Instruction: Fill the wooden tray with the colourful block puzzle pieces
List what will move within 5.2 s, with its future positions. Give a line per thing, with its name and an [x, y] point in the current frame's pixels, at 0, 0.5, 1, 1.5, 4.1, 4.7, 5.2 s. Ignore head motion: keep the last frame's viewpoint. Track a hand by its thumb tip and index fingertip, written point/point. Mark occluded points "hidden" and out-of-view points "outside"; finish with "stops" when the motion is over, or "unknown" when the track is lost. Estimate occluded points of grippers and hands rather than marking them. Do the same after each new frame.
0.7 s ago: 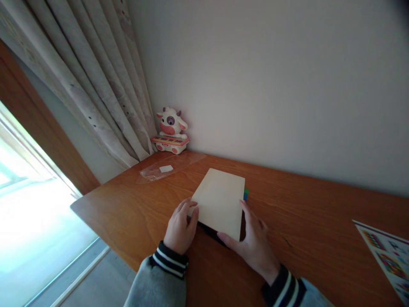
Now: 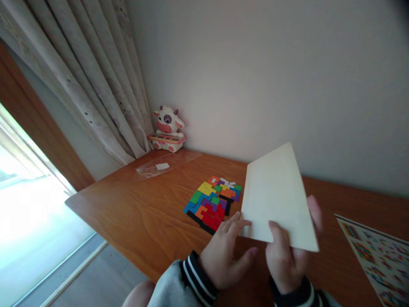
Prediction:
wooden puzzle tray: [276, 200] [284, 229] [277, 228] [278, 235] [278, 238] stops
black bar block: [208, 229] [223, 231] hidden hidden hidden hidden hidden
left hand: [254, 253]/[250, 223] [216, 224]/[219, 213] [223, 229]/[228, 225] [262, 257]/[256, 260] [267, 222]/[273, 221] stops
right hand: [278, 219]/[311, 201] [257, 232]/[248, 209] [243, 260]/[243, 228] [299, 245]/[304, 267] unknown

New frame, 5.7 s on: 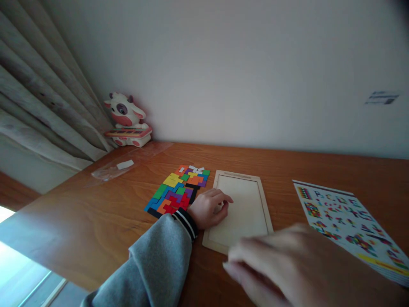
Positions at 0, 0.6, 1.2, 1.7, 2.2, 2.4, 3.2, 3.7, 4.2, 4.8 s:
black bar block: hidden hidden hidden [185, 223] [187, 224] [187, 224] [187, 224] [187, 224] [187, 224] [196, 224]
left hand: [226, 206]/[233, 204] [224, 206]/[231, 203] [215, 196]/[218, 190] [198, 192]/[193, 178] [192, 185]/[190, 176] [198, 188]/[194, 179] [187, 210]/[186, 199] [168, 226]/[173, 213] [169, 229]/[180, 220] [182, 228]/[186, 226]

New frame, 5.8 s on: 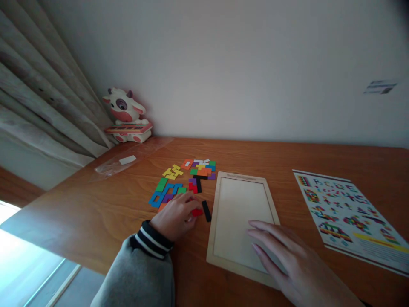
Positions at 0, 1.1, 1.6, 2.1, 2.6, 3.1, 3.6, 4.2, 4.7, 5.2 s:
red zigzag block: [197, 212] [233, 245] [228, 245] [233, 243] [234, 243] [232, 242] [238, 241] [240, 244] [241, 249] [242, 248]
red zigzag block: hidden [176, 209] [178, 207] [180, 205] [181, 203] [182, 203] [208, 218] [222, 236] [221, 239] [221, 240]
left hand: [192, 215]/[202, 213] [183, 210]/[181, 204] [178, 209]/[181, 207] [180, 208]/[186, 204] [172, 210]/[182, 208] [180, 209]/[182, 202] [206, 228]/[211, 217] [225, 247]/[225, 236] [219, 240]/[222, 231] [216, 244]/[229, 246]
right hand: [259, 247]/[246, 232] [239, 243]/[235, 241] [232, 242]/[233, 244] [234, 247]/[231, 243] [235, 245]/[231, 242] [233, 243]/[229, 240] [241, 246]/[233, 238] [242, 250]/[237, 243] [243, 254]/[237, 247] [244, 253]/[237, 244]

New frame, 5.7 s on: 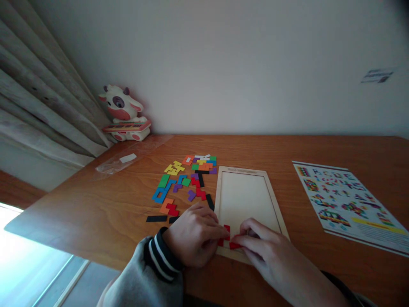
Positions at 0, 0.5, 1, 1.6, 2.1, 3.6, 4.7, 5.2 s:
red zigzag block: [173, 209] [173, 209] [173, 209] [173, 209] hidden [182, 208] [186, 210] [187, 212]
left hand: [216, 238]/[232, 239] [214, 239]/[231, 241] [215, 239]/[230, 240] [216, 240]/[228, 241] [182, 209]/[191, 208] [179, 211]/[188, 208] [181, 213]/[188, 204] [184, 218]/[191, 208]
right hand: [245, 247]/[233, 250] [240, 248]/[232, 245] [238, 243]/[235, 238] [240, 241]/[236, 248] [243, 237]/[236, 241] [250, 231]/[247, 235] [240, 230]/[236, 235] [240, 232]/[236, 237]

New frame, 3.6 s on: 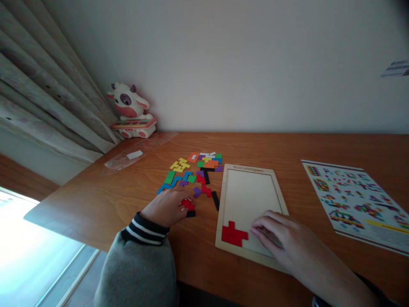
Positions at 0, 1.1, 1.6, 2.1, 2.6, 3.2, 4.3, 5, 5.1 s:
red zigzag block: [188, 205] [191, 207] [192, 208] [195, 206] [197, 207] [205, 208] [230, 225] [227, 223] [227, 223]
left hand: [185, 207]/[193, 204] [187, 209]/[194, 201] [190, 214]/[196, 205] [194, 210]/[199, 206] [185, 200]/[195, 196] [192, 198]/[198, 197] [236, 238]/[229, 202] [219, 206]/[218, 191] [214, 202]/[214, 190]
right hand: [257, 229]/[253, 233] [246, 227]/[242, 233] [246, 229]/[242, 234] [244, 230]/[239, 233] [205, 219]/[207, 208] [201, 214]/[204, 201] [225, 215]/[229, 214] [226, 201]/[226, 208] [226, 201]/[226, 207]

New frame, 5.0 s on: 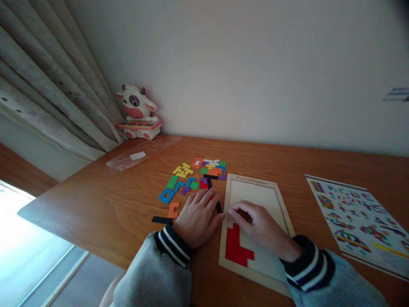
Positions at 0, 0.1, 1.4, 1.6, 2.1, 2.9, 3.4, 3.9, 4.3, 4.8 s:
red zigzag block: hidden hidden [202, 206] [202, 207] [208, 207] [240, 214] [247, 226] [247, 232] [245, 235] [243, 236]
red zigzag block: [203, 185] [203, 185] [201, 202] [200, 202] [204, 202] [250, 209] [258, 224] [258, 231] [254, 225] [252, 225]
left hand: [224, 216]/[222, 200] [218, 211]/[218, 198] [199, 212]/[205, 198] [199, 214]/[204, 199] [201, 215]/[204, 198] [225, 224]/[227, 208] [245, 231]/[245, 226] [246, 255]/[242, 233] [245, 252]/[242, 231] [242, 250]/[245, 231]
right hand: [231, 211]/[230, 219] [231, 212]/[230, 218] [203, 217]/[203, 201] [200, 218]/[203, 201] [202, 219]/[204, 202] [243, 217]/[244, 224] [256, 229]/[252, 234] [259, 235]/[252, 234] [255, 234]/[250, 233] [252, 233]/[248, 232]

